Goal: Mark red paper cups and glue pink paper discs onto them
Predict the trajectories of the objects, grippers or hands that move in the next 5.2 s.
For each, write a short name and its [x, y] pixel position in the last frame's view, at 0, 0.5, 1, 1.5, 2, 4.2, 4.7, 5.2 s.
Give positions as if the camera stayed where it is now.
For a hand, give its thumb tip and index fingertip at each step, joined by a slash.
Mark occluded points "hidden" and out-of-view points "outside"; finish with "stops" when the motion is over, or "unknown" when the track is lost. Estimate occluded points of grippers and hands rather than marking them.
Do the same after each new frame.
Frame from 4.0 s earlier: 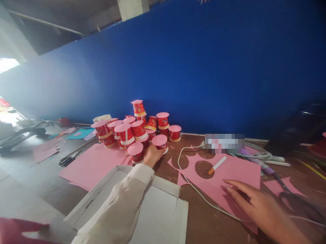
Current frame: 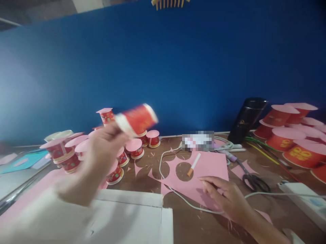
red paper cup with white base: hidden [225, 170] [219, 168] [180, 151] [182, 155] [193, 160] stops
white marker with orange end: [195, 163] [195, 163] [195, 163] [195, 163] hidden [217, 177] [225, 195] [230, 199]
orange marker cap: [190, 173] [190, 173] [190, 173] [190, 173] hidden [213, 157] [206, 175] [208, 177]
right hand: [204, 183]/[199, 178] [219, 166]/[215, 157] [217, 168]/[212, 159] [206, 171]/[200, 169] [190, 170]/[191, 162] [215, 164]/[207, 164] [210, 175]/[208, 187] unknown

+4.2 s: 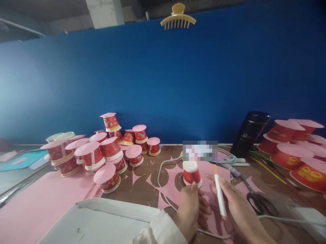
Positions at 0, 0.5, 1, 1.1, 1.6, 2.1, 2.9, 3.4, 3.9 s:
red paper cup with white base: [192, 174] [192, 174] [192, 174] [192, 174] [192, 174] [192, 174] [208, 179] [193, 172] [188, 166]
white marker with orange end: [220, 193] [229, 216] [235, 221] [233, 220] [229, 191] [229, 191] [229, 192] [228, 191] [227, 186]
orange marker cap: [215, 170] [208, 190] [210, 193] [209, 193] hidden hidden hidden hidden hidden
left hand: [194, 182]/[202, 191] [205, 177]/[207, 179] [208, 179]/[212, 192] [205, 176]/[208, 190] [176, 156]/[168, 151] [183, 179]/[190, 171] [193, 166]/[197, 179] [192, 172]/[193, 172] [192, 173]/[194, 173]
right hand: [217, 178]/[209, 178] [212, 191]/[210, 204] unknown

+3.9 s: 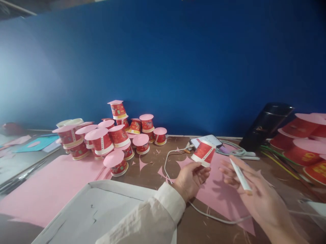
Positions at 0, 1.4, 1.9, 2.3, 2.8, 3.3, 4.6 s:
red paper cup with white base: [204, 152] [212, 159] [217, 162] [216, 159] [211, 161] [209, 163] [229, 170]
white marker with orange end: [240, 176] [236, 184] [235, 185] [236, 190] [253, 197] [252, 196] [254, 182]
left hand: [200, 163]/[202, 163] [212, 168]/[212, 169] [215, 167]/[215, 169] [215, 168]/[215, 169] [216, 171]/[215, 169] [219, 173]/[220, 174] [236, 190]/[238, 184]
right hand: [247, 171]/[232, 159] [226, 178]/[228, 171] [226, 179]/[227, 169] [226, 181]/[224, 168] [229, 181]/[227, 172] [228, 181]/[228, 174] [236, 168]/[231, 164]

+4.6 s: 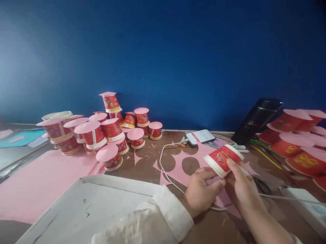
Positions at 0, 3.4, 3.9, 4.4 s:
red paper cup with white base: [223, 161] [222, 166] [215, 160] [221, 165]
left hand: [226, 180]/[229, 174] [214, 166]/[215, 172] [211, 165]/[213, 170] [220, 172]/[221, 170]
right hand: [227, 160]/[223, 156] [231, 159]/[224, 155] [231, 158]/[229, 153] [227, 158]/[226, 153]

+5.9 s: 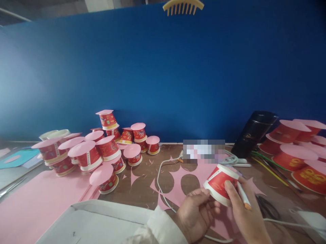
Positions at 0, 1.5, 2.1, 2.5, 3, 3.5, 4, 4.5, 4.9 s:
red paper cup with white base: [222, 184] [205, 171] [207, 172] [207, 173] stops
white marker with orange end: [243, 195] [237, 208] [239, 213] [237, 209] [237, 207] [239, 208] [238, 207] [238, 207] [247, 208]
left hand: [209, 189]/[212, 193] [204, 182]/[206, 184] [209, 185]/[211, 187] [210, 186]/[213, 188] [211, 188]/[215, 191] [211, 189]/[216, 193] [212, 189]/[216, 193] [211, 189]/[213, 194] [210, 188]/[213, 190]
right hand: [227, 183]/[227, 175] [223, 198]/[220, 191] [218, 198]/[218, 191] [217, 195]/[217, 189] [217, 194]/[218, 190] [218, 193]/[220, 191] [216, 194]/[218, 194] [217, 193]/[219, 194] [223, 192]/[226, 191]

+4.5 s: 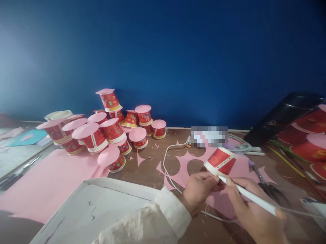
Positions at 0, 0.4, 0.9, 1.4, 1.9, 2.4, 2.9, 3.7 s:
white marker with orange end: [252, 197] [263, 200] [256, 196] [255, 195] [255, 195] [257, 195] stops
left hand: [223, 177]/[223, 181] [222, 176]/[223, 177] [225, 177]/[224, 179] [224, 177]/[224, 179] [223, 177]/[223, 177] [220, 174]/[222, 175] [218, 174]/[219, 176] [216, 173]/[215, 176]
right hand: [229, 182]/[230, 182] [236, 181]/[238, 180] [232, 179]/[234, 178] [232, 178]/[234, 177] [232, 179]/[235, 178] [234, 178]/[237, 178] stops

